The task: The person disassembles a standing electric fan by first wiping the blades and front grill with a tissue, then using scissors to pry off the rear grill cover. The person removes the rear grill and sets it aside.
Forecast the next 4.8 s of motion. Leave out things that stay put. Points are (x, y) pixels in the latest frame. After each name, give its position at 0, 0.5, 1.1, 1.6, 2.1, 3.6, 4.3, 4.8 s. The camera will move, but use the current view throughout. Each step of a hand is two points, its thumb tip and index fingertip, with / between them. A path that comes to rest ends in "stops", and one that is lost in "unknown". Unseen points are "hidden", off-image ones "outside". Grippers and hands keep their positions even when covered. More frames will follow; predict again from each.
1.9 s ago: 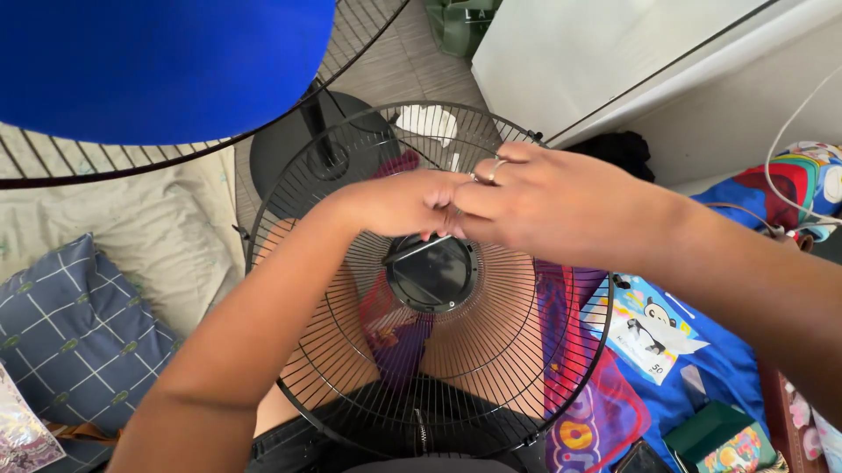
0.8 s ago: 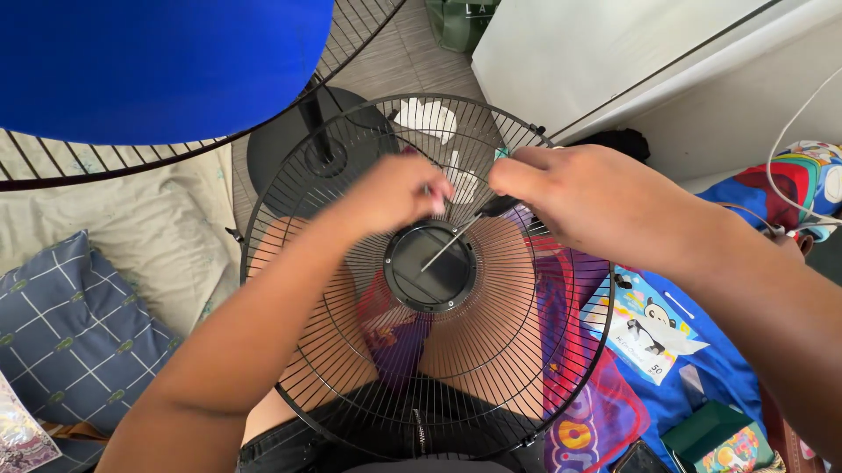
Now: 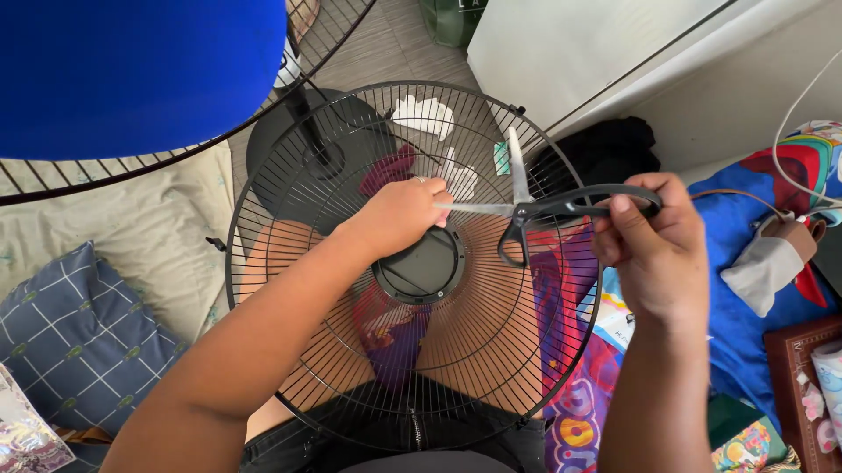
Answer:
black-handled scissors: (533, 212) (536, 189) (535, 196) (445, 211) (407, 208) (378, 226) (372, 265) (361, 253)
left hand: (443, 221)/(435, 214) (446, 226)/(441, 216) (424, 180)/(418, 175) (352, 202)/(346, 218) (330, 186)/(351, 183) (384, 237)/(375, 215) (365, 255)/(365, 217) (337, 229)/(315, 195)
right hand: (619, 198)/(624, 192) (629, 196)/(615, 199) (633, 194)/(618, 195) (488, 163)/(494, 170) (426, 164)/(437, 165) (378, 236)/(409, 199) (413, 258)/(362, 248) (375, 240)/(350, 201)

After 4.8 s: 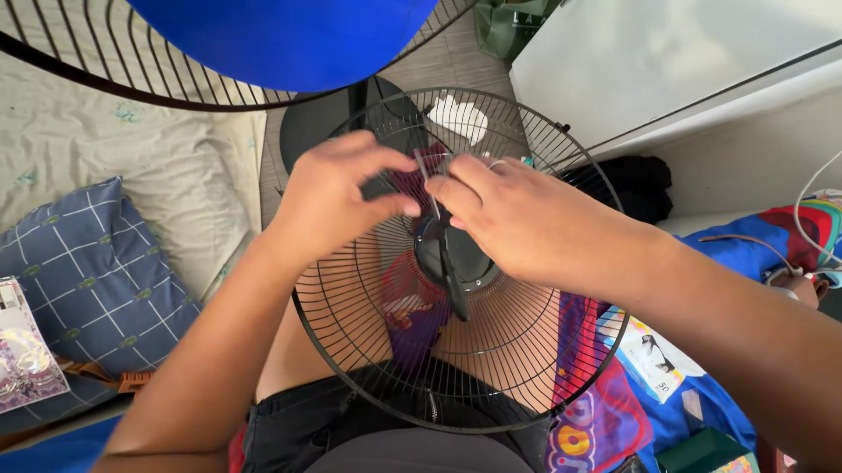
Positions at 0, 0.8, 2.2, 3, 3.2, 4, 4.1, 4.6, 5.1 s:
black-handled scissors: (442, 236) (438, 234) (413, 251) (443, 223) (471, 228) hidden hidden hidden (439, 223)
left hand: (413, 211)/(398, 175) (425, 239)/(424, 223) (431, 236)/(439, 214) (439, 243)/(430, 208) (420, 195)/(437, 146) (398, 157)/(370, 87) (391, 165)/(366, 93) (370, 207)/(373, 192) (430, 215)/(427, 195)
right hand: (458, 226)/(442, 185) (466, 230)/(430, 216) (475, 221)/(445, 218) (456, 233)/(434, 212) (453, 217)/(449, 187) (436, 220)/(448, 219) (428, 227)/(442, 226) (441, 229)/(442, 219) (715, 263)/(720, 271)

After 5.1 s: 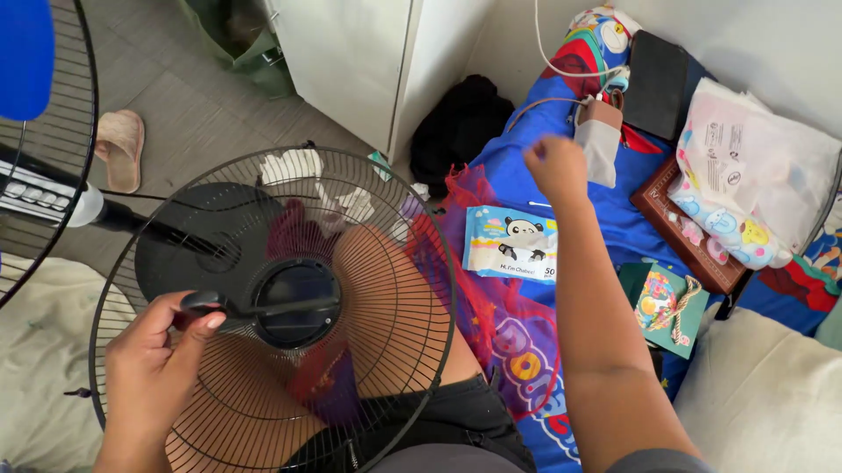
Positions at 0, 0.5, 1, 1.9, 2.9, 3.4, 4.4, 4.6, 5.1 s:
black-handled scissors: (237, 311) (232, 301) (207, 306) (196, 303) (203, 298) (154, 310) (193, 320) (197, 325) (176, 316)
left hand: (218, 314)/(205, 299) (217, 298)/(205, 287) (210, 287)/(189, 287) (213, 334)/(218, 318) (225, 310)/(209, 326) (190, 296)/(179, 286) (232, 380)/(225, 391) (265, 375)/(281, 366) (134, 322)/(131, 319)
right hand: (523, 148)/(533, 150) (509, 115)/(514, 121) (151, 267)/(181, 243) (221, 287)/(171, 284) (183, 310)/(163, 281) (164, 311)/(162, 285) (143, 322)/(138, 290) (147, 311)/(116, 291) (214, 290)/(199, 280)

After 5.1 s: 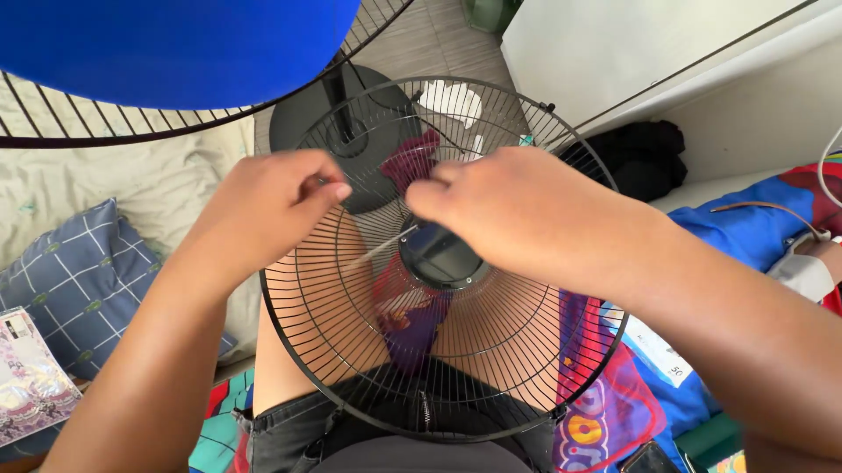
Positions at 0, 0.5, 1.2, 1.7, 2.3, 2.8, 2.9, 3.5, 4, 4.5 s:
black-handled scissors: (410, 231) (409, 209) (404, 237) (410, 216) (395, 246) (386, 233) (397, 234) (421, 230) (422, 271) (473, 220)
left hand: (345, 199)/(337, 191) (382, 211)/(380, 195) (397, 245)/(407, 235) (394, 241)/(399, 233) (393, 241)/(400, 230) (395, 239)/(396, 225) (394, 244)/(401, 229) (397, 247)/(403, 239) stops
right hand: (460, 231)/(451, 211) (426, 265)/(422, 231) (471, 224)/(462, 208) (431, 174)/(464, 144) (410, 183)/(434, 167) (437, 253)/(383, 221) (462, 264)/(396, 252) (451, 250)/(453, 205) (435, 242)/(426, 228) (563, 208)/(557, 174)

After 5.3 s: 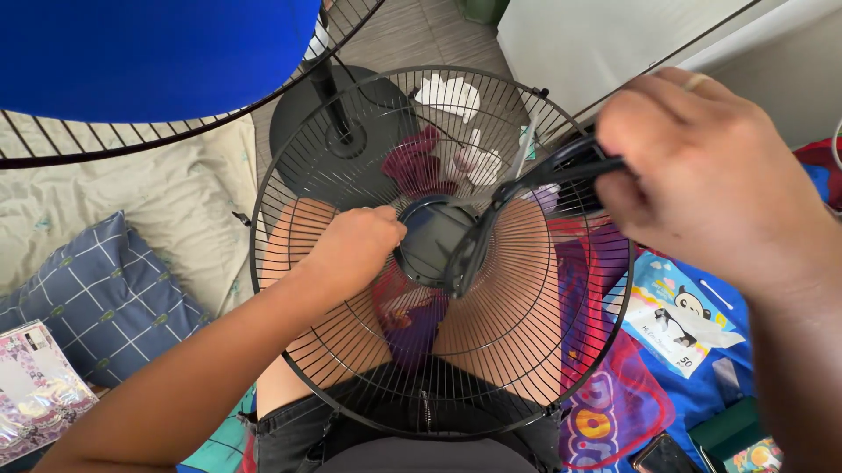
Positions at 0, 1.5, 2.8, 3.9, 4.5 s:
black-handled scissors: (500, 204) (429, 214) (422, 209) (416, 210) (376, 224)
black wire fan grill: (438, 242) (422, 235) stops
left hand: (385, 243)/(393, 238) (379, 202)/(380, 195) (384, 204)/(380, 198) (384, 208)/(382, 199) (330, 154)/(333, 149)
right hand: (626, 171)/(632, 148) (470, 214)/(485, 193) (461, 202)/(472, 169) (453, 202)/(458, 164) (429, 216)/(397, 207)

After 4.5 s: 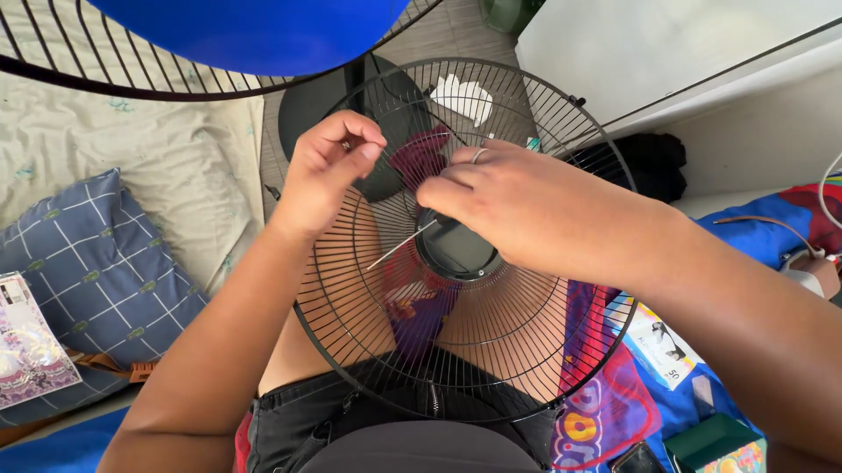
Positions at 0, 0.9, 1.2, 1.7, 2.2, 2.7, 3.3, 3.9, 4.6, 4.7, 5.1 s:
black-handled scissors: (428, 225) (423, 220) (421, 234) (431, 218) (411, 195) (444, 235) (440, 209) (445, 238) (428, 253) (425, 248) (402, 219)
left hand: (375, 148)/(379, 143) (409, 210)/(416, 184) (417, 247)/(393, 240) (434, 248)/(402, 266) (395, 208)/(411, 157) (407, 214)/(412, 210) (396, 234)/(409, 219) (407, 237)/(422, 210) stops
right hand: (481, 223)/(452, 210) (467, 226)/(429, 181) (473, 236)/(468, 219) (442, 180)/(439, 135) (440, 218)/(416, 199) (428, 209)/(432, 183) (501, 242)/(497, 221) (467, 218)/(456, 195) (459, 270)/(474, 246) (440, 261)/(464, 237) (459, 255)/(439, 226)

